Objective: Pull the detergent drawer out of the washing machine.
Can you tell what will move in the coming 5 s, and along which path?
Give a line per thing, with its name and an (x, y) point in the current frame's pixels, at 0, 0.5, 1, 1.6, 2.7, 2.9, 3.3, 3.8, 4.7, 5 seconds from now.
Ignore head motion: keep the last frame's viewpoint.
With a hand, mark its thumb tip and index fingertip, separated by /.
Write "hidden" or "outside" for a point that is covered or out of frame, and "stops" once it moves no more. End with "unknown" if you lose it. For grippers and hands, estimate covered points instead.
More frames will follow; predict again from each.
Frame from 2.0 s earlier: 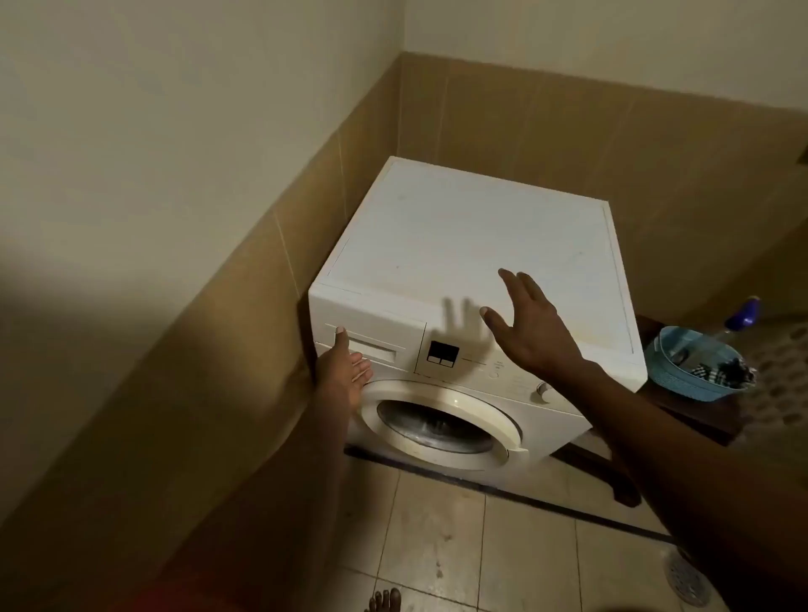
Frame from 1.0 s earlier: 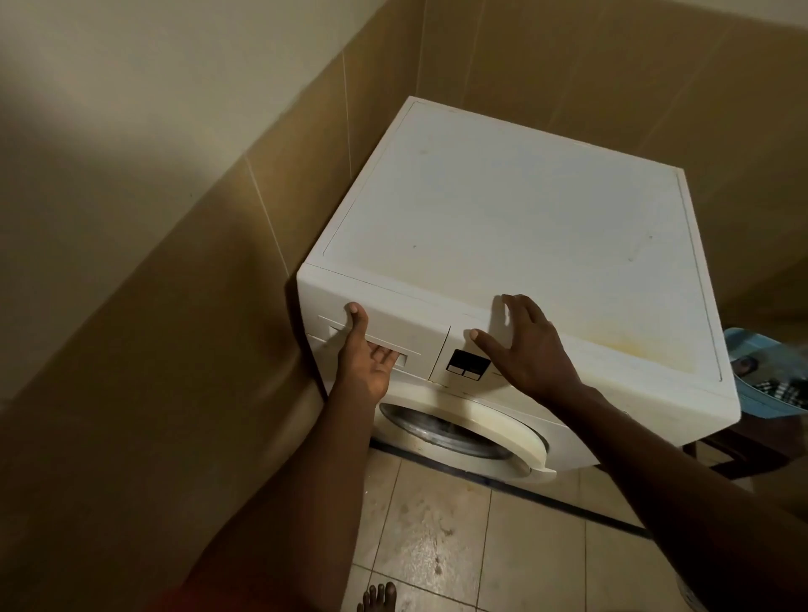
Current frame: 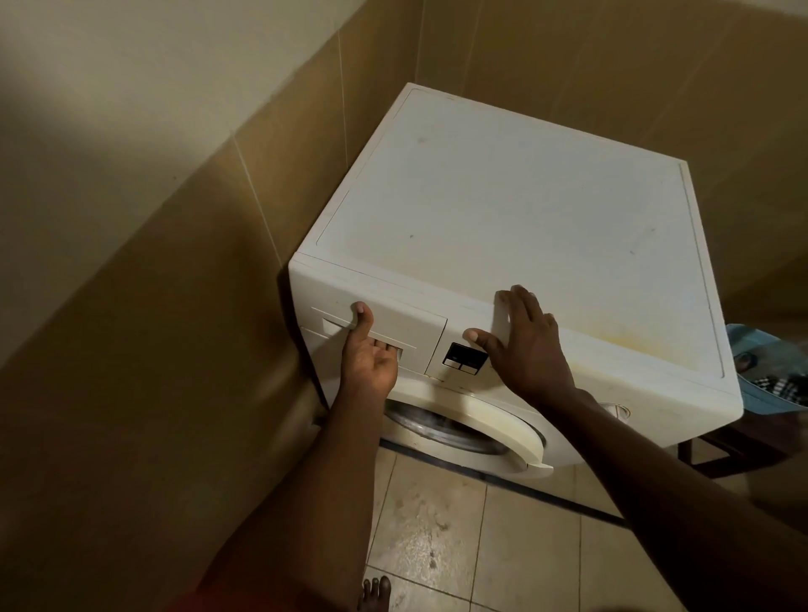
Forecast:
white detergent drawer with blue insert: (370, 324) (359, 333) (346, 364) (336, 376) (338, 370) (336, 371) (330, 369) (340, 361) (312, 409) (309, 432)
left hand: (367, 301)/(381, 303) (356, 335)/(358, 329) (331, 392)/(342, 383) (323, 430)/(331, 399) (319, 409)/(338, 402) (326, 419)/(343, 401) (312, 421)/(330, 388) (324, 405)/(342, 384) (271, 492)/(302, 434) (259, 526)/(295, 443)
right hand: (470, 329)/(500, 302) (471, 327)/(501, 299) (450, 345)/(449, 334) (389, 361)/(380, 340) (377, 349)/(367, 326) (376, 349)/(368, 330) (368, 357)/(364, 329) (373, 360)/(367, 306) (351, 398)/(336, 358) (358, 416)/(349, 375)

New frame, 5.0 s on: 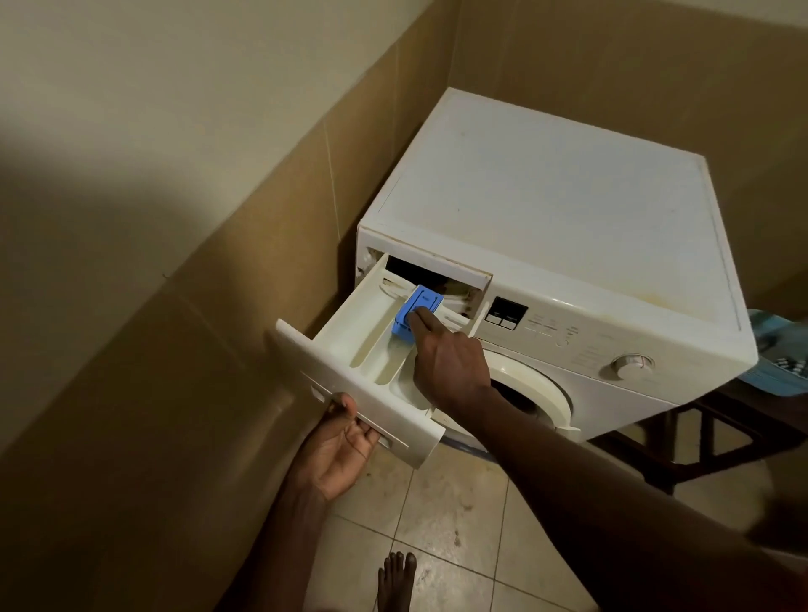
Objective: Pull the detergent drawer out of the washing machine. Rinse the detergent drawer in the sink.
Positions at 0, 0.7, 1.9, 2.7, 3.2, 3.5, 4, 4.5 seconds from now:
white detergent drawer with blue insert: (383, 356) (654, 577) hidden hidden hidden hidden hidden hidden
left hand: (356, 410)/(366, 372) outside/(578, 530) unknown
right hand: (422, 347)/(414, 314) (786, 523)/(796, 482) unknown

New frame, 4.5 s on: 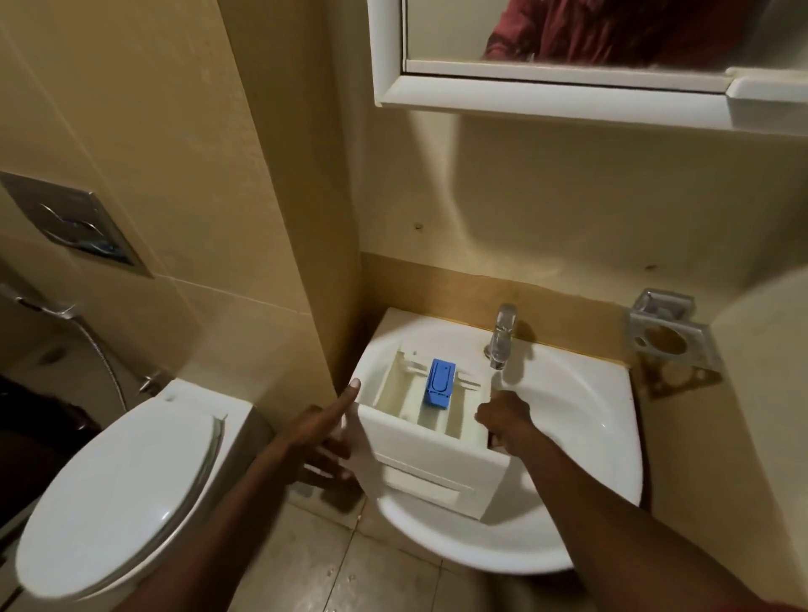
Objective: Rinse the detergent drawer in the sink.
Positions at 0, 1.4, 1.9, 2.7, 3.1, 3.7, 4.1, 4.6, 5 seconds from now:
white detergent drawer with blue insert: (429, 423) (459, 407) (461, 407) (459, 406) (456, 402) (452, 407) (460, 415) (465, 412) (467, 411)
left hand: (362, 385)/(348, 429) (422, 410)/(397, 399) (425, 402)/(406, 397) (420, 397)/(409, 393) (418, 393)/(408, 388) (415, 404)/(399, 400) (422, 410)/(404, 401) (424, 406)/(409, 398) (425, 405)/(411, 396)
right hand: (483, 413)/(486, 410) (508, 299)/(510, 328) (503, 334)/(509, 339) (513, 333)/(507, 325) (521, 362)/(508, 363) (472, 390)/(447, 370) (469, 384)/(456, 376) (468, 382)/(459, 369) (482, 387)/(475, 395)

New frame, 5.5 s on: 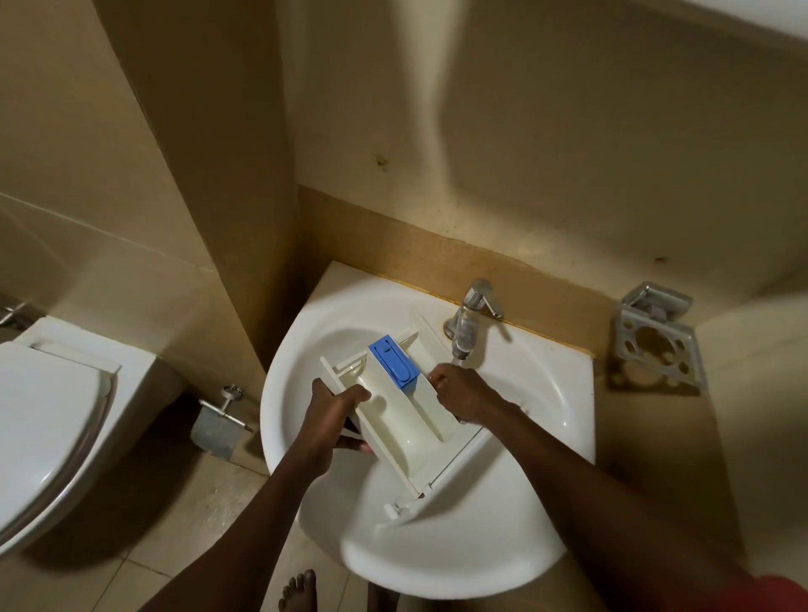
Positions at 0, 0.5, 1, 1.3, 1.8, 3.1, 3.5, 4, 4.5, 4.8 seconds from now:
white detergent drawer with blue insert: (415, 405) (411, 405) (408, 399) (401, 395) (395, 394) (401, 406) (415, 430) (414, 430) (416, 444) (415, 440)
left hand: (370, 395)/(350, 379) (359, 395)/(339, 383) (360, 388)/(342, 375) (357, 380)/(334, 369) (349, 381)/(330, 364) (347, 363)/(331, 358) (363, 376)/(354, 379) (368, 376)/(358, 382) (378, 351)/(377, 387) (364, 358)/(367, 381)
right hand: (442, 385)/(426, 384) (440, 375)/(447, 375) (445, 391)/(435, 397) (469, 385)/(467, 373) (431, 383)/(451, 371) (434, 378)/(443, 360) (439, 371)/(451, 353) (448, 342)/(446, 359) (451, 368)/(451, 370) (480, 389)/(476, 397)

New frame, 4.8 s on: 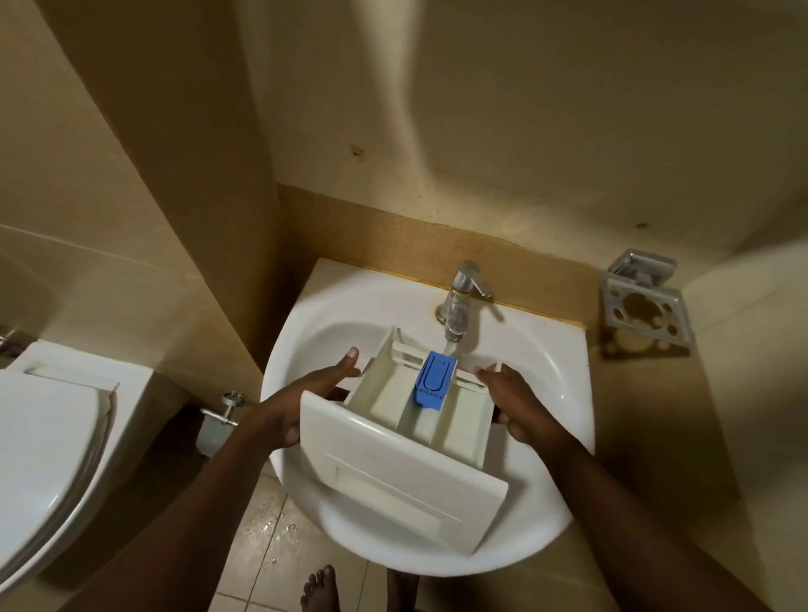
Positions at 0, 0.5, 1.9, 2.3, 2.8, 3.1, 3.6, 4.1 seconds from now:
white detergent drawer with blue insert: (417, 427) (402, 417) (425, 403) (425, 406) (440, 407) stops
left hand: (357, 350)/(364, 373) (363, 349)/(301, 334) (372, 342)/(393, 325) (392, 344)/(401, 318) (415, 319)/(416, 312) (412, 321)/(414, 321) (407, 316)/(408, 317) (402, 321)/(408, 318)
right hand: (476, 371)/(473, 379) (486, 392)/(481, 402) (471, 351)/(476, 336) (436, 352)/(455, 345) (462, 362)/(457, 344) (451, 370)/(450, 374) (420, 373)/(409, 382) (415, 383)/(398, 383)

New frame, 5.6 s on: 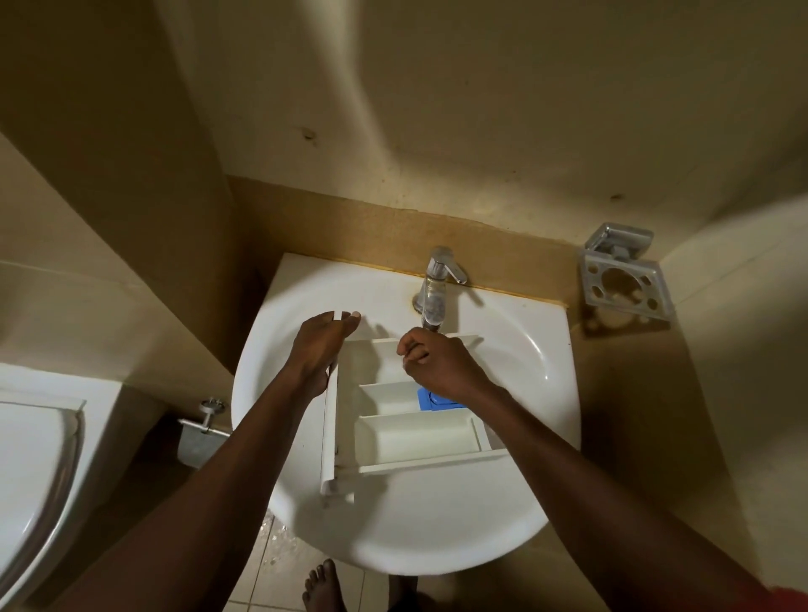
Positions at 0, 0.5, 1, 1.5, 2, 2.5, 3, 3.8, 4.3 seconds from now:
white detergent drawer with blue insert: (401, 404) (408, 418) (396, 405) (406, 406) (397, 399) (391, 400) (391, 439) (397, 427) (415, 419)
left hand: (359, 312)/(362, 321) (373, 312)/(371, 339) (371, 299)/(352, 327) (381, 300)/(368, 327) (359, 297)/(356, 317) (328, 314)/(326, 330) (343, 354)/(340, 382) (366, 388)/(359, 371) (375, 376)/(357, 392)
right hand: (413, 363)/(403, 359) (427, 362)/(438, 355) (423, 355)/(438, 360) (400, 367)/(424, 346) (445, 354)/(438, 337) (435, 338)/(442, 337) (405, 357)/(409, 354) (432, 359)/(423, 346) (438, 338)/(430, 327)

